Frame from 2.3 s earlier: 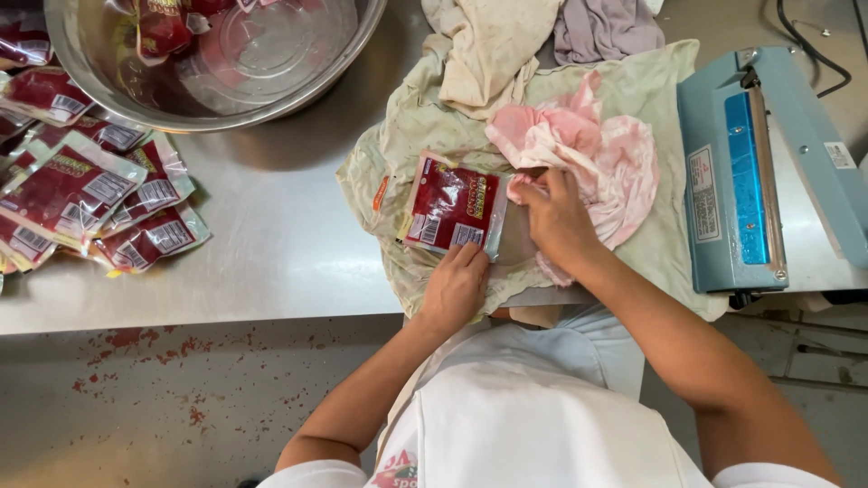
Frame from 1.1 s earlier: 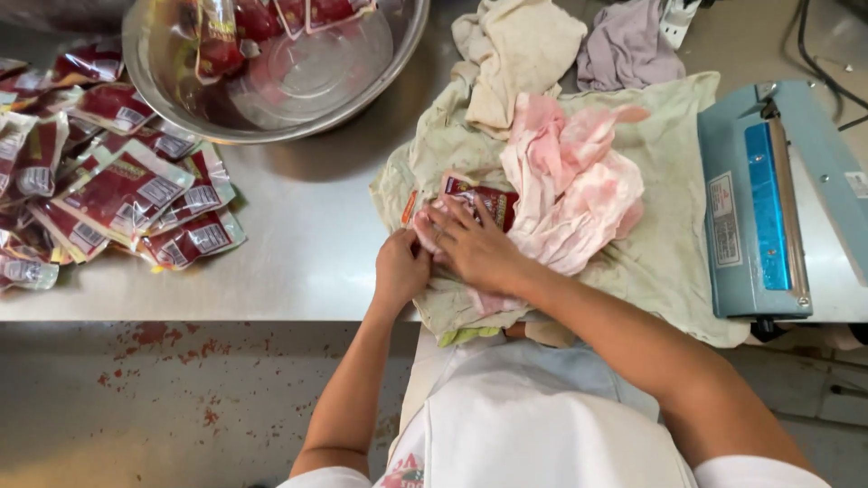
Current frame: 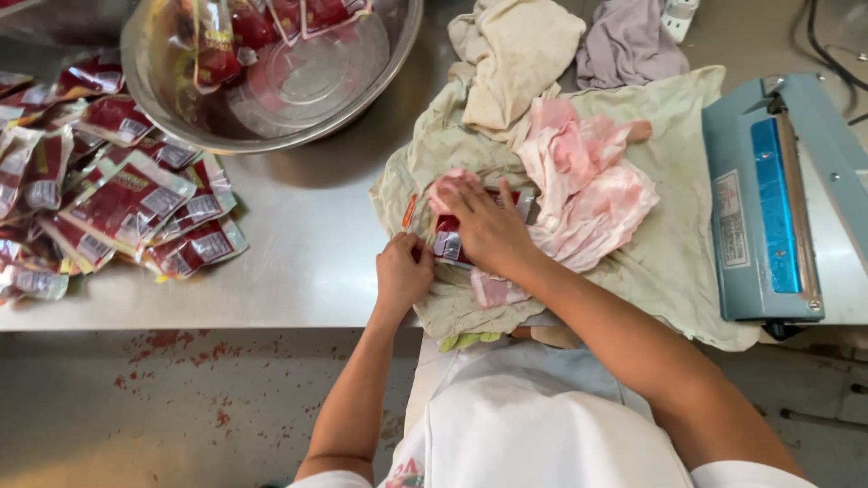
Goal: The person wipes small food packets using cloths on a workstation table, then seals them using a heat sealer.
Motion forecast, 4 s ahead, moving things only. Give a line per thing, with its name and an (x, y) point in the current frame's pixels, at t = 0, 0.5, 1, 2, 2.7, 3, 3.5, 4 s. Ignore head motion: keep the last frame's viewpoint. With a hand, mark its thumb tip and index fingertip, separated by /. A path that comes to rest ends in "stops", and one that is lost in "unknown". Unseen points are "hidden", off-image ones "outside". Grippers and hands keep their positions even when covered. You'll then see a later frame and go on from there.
red food packet: (475, 228) (477, 230) (44, 142) hidden hidden hidden hidden hidden
red food packet: (214, 49) (214, 49) (214, 49) (212, 27) (516, 231) (556, 235) (556, 239) (556, 244)
pink stained cloth: (576, 197) (608, 197) (591, 200) (634, 148) (627, 161) stops
left hand: (430, 251)/(424, 257) (429, 248)/(424, 252) outside (179, 7)/(191, 5) (506, 209)/(522, 212) (537, 234)/(523, 212) (511, 214)/(520, 222) (504, 225)/(508, 230)
right hand: (464, 222)/(438, 188) (553, 236)/(545, 208) (558, 236)/(546, 204) (625, 156)/(630, 125) (533, 200)/(537, 195) (599, 227)/(597, 238) (618, 244)/(618, 249) (667, 181)/(675, 164)

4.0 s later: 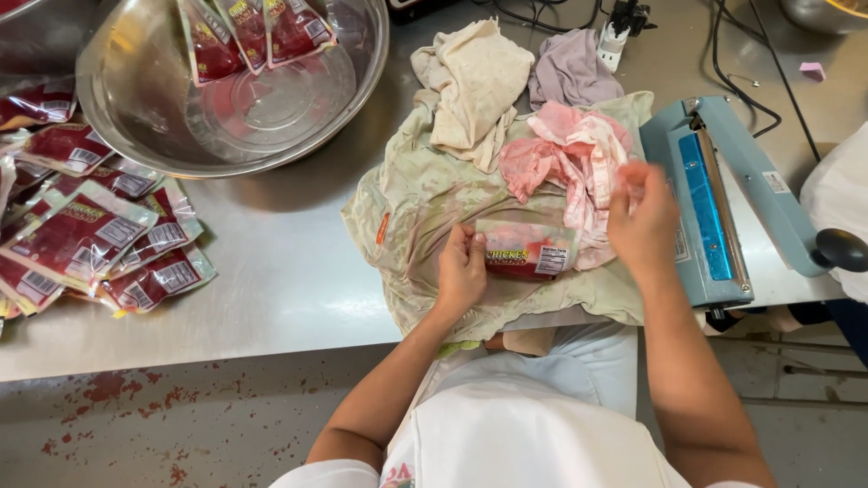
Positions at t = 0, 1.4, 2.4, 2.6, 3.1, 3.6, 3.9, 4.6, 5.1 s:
red food packet: (523, 252) hidden hidden hidden (505, 266) (511, 261) (514, 258) (521, 259) (524, 252)
pink stained cloth: (572, 165) (554, 270) (555, 277) (559, 279) (574, 284) (579, 283) (579, 283) (566, 109) (568, 133)
left hand: (476, 237)/(480, 241) (506, 247)/(504, 254) (485, 252)/(488, 260) (490, 258)/(496, 264) (491, 255)/(492, 261) (489, 246)/(485, 255) (487, 245)/(484, 250) (484, 251)/(484, 256) (481, 244)/(483, 246)
right hand: (616, 190)/(622, 174) (506, 269)/(532, 250) (497, 272)/(508, 251) (503, 274)/(523, 261) (540, 267)/(557, 261) (573, 244)/(578, 245) (573, 242)/(581, 244) (673, 87)/(694, 67) (581, 255)/(561, 221)

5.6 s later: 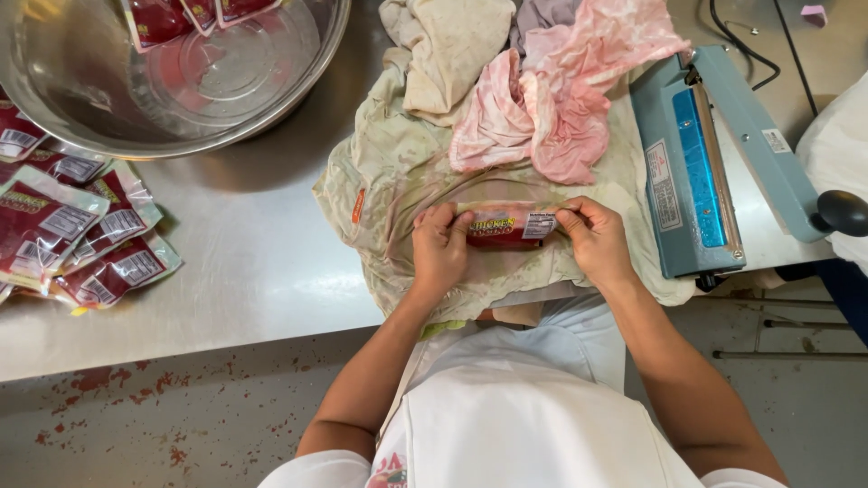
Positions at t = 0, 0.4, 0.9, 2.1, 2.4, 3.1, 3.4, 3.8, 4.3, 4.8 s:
red food packet: (509, 225) (504, 231) (601, 236) (662, 152) stops
left hand: (469, 215)/(466, 224) (471, 221)/(470, 229) (563, 242)/(580, 212) (662, 158)/(636, 146) (653, 152)/(634, 147) (636, 159)/(633, 152) (638, 161)/(633, 152) (635, 154)/(631, 150) (632, 151)/(633, 149) (650, 157)/(632, 139)
right hand: (554, 206)/(553, 214) (521, 209)/(520, 206) (658, 234)/(655, 231) (770, 211)/(769, 197) (761, 222)/(761, 214) (756, 226)/(757, 217) (781, 210)/(768, 203) (760, 226)/(747, 223) stops

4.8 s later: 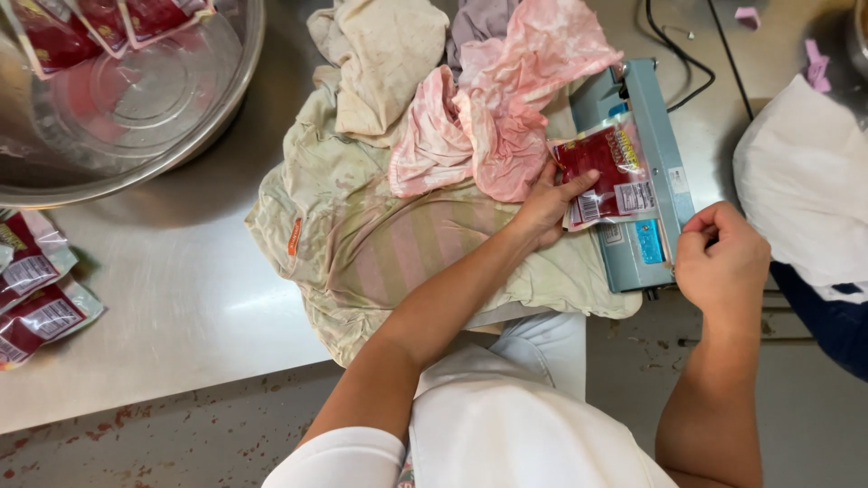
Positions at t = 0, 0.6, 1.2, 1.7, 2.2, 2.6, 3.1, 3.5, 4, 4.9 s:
red food packet: (605, 174) (451, 263) (461, 253) (451, 248) (441, 275) (415, 267) (447, 252) (447, 249) (443, 243) (444, 240)
pink stained cloth: (496, 108) (496, 108) (496, 108) (524, 91) (496, 160) (496, 205) (564, 201) (564, 211) (572, 209) (575, 208)
left hand: (595, 174)/(579, 153) (431, 228)/(400, 176) (472, 266)/(476, 223) (406, 278)/(383, 273) (390, 280)/(384, 283) (386, 278)/(383, 280) (390, 280)/(385, 282) (391, 277)/(385, 280) (478, 301)/(472, 288) (477, 284)/(474, 283)
right hand: (703, 244)/(690, 242) (591, 240)/(581, 216) (526, 234)/(526, 226) (434, 160)/(441, 151) (412, 251)/(410, 238) (431, 290)/(428, 278) (495, 254)/(499, 246) (488, 268)/(496, 268) (500, 272)/(506, 251) (528, 256)/(510, 239)

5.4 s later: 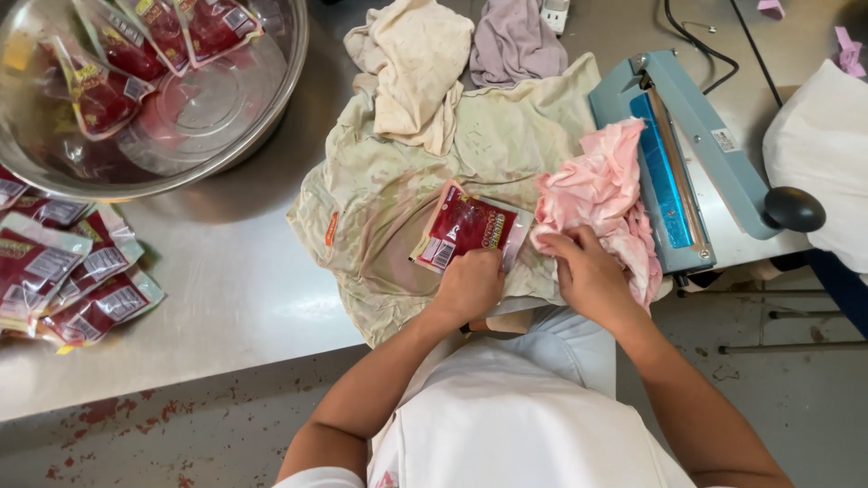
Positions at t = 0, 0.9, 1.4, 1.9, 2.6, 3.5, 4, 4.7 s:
red food packet: (475, 232) (469, 233) (472, 233) (446, 243) outside outside outside hidden
red food packet: (103, 95) (103, 95) (103, 95) (103, 95) (103, 95) outside (461, 233) (512, 229)
pink stained cloth: (599, 203) (584, 227) (597, 220) (611, 231) (604, 199) (522, 103) (537, 131) (537, 131)
left hand: (498, 273)/(494, 274) (492, 289)/(488, 285) (514, 288)/(489, 285) (391, 244)/(397, 248) outside outside (444, 206)/(439, 205) (507, 269)/(501, 269)
right hand: (558, 258)/(541, 244) (525, 288)/(518, 276) (536, 235)/(526, 218) (561, 233)/(546, 212) (567, 230)/(547, 205) (534, 151)/(475, 114) (508, 224)/(504, 199) (536, 227)/(533, 228)

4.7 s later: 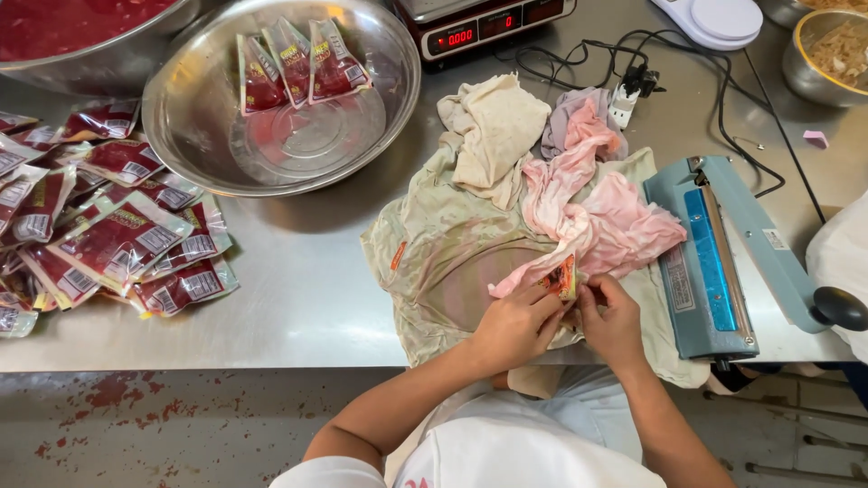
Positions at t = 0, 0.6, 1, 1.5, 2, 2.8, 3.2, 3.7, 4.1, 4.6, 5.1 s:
red food packet: (562, 285) (537, 278) (533, 272) (528, 269) (527, 282) (526, 288) (525, 283) (523, 279) hidden hidden hidden
pink stained cloth: (594, 210) (594, 210) (594, 210) (594, 210) (594, 210) (594, 210) (582, 201) (635, 232) (513, 293) (523, 289) (572, 263)
left hand: (558, 317)/(552, 316) (543, 307)/(537, 310) (501, 283)/(511, 270) (491, 253)/(492, 253) (484, 254)/(494, 261) (480, 267)/(484, 268) (483, 259)/(484, 259) (484, 254)/(484, 252) (487, 257)/(486, 255) (508, 262)/(504, 257) (511, 252)/(514, 249)
right hand: (584, 287)/(582, 288) (565, 271)/(565, 276) (565, 265)/(561, 272) (580, 272)/(577, 277) (580, 276)/(577, 280) (598, 260)/(588, 243) (610, 216)/(616, 215) (718, 192)/(719, 211) (483, 313)/(469, 238) (512, 278)/(531, 263) (591, 251)/(607, 250)

